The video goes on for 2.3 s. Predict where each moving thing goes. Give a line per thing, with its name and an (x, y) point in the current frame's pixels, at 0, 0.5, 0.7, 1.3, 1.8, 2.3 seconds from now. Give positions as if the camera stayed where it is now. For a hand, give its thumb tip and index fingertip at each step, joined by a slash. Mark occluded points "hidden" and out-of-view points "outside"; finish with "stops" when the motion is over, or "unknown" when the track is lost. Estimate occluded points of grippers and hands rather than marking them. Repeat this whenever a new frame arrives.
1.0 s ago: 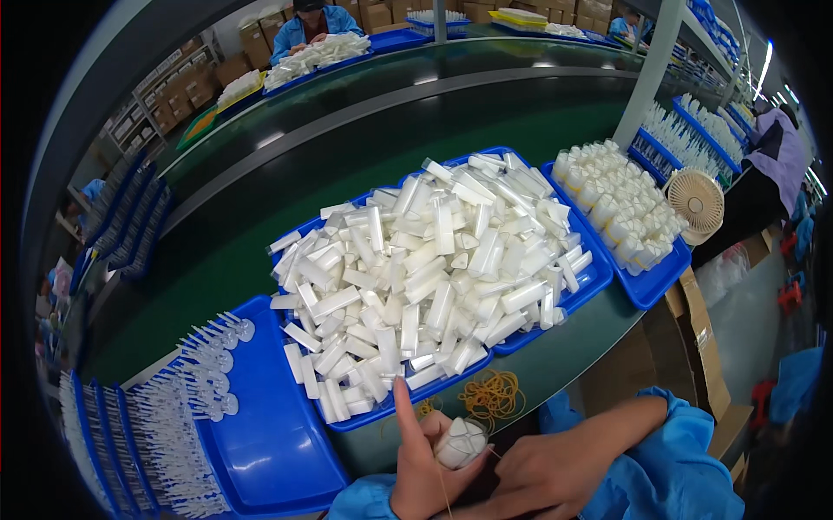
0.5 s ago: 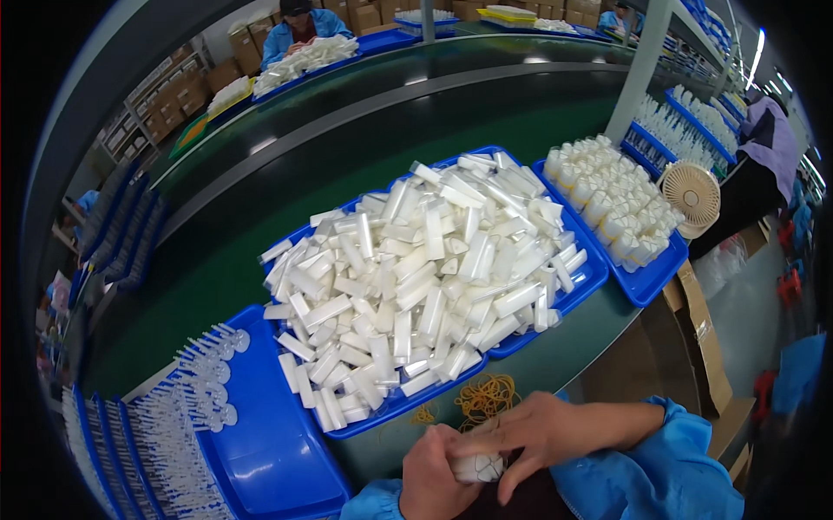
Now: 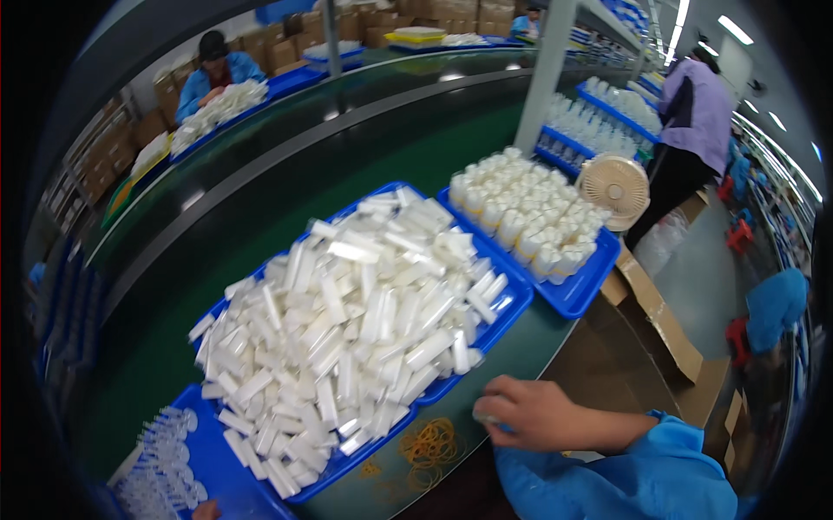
rubber-banded bundle of white plastic pieces: (489, 412) (511, 395) (588, 291) (564, 283) (562, 294) (562, 294)
clear plastic pronged holder with round base: hidden hidden hidden hidden (292, 505) (352, 489)
left hand: outside/(215, 506) (198, 486)/(182, 471) (196, 491)/(177, 475) (190, 511)/(182, 504) outside (364, 512)/(340, 498)
right hand: (488, 423)/(481, 409) (516, 396)/(521, 373) (583, 296)/(596, 272) (549, 293)/(557, 249) (355, 336)/(344, 316) (344, 404)/(331, 388)

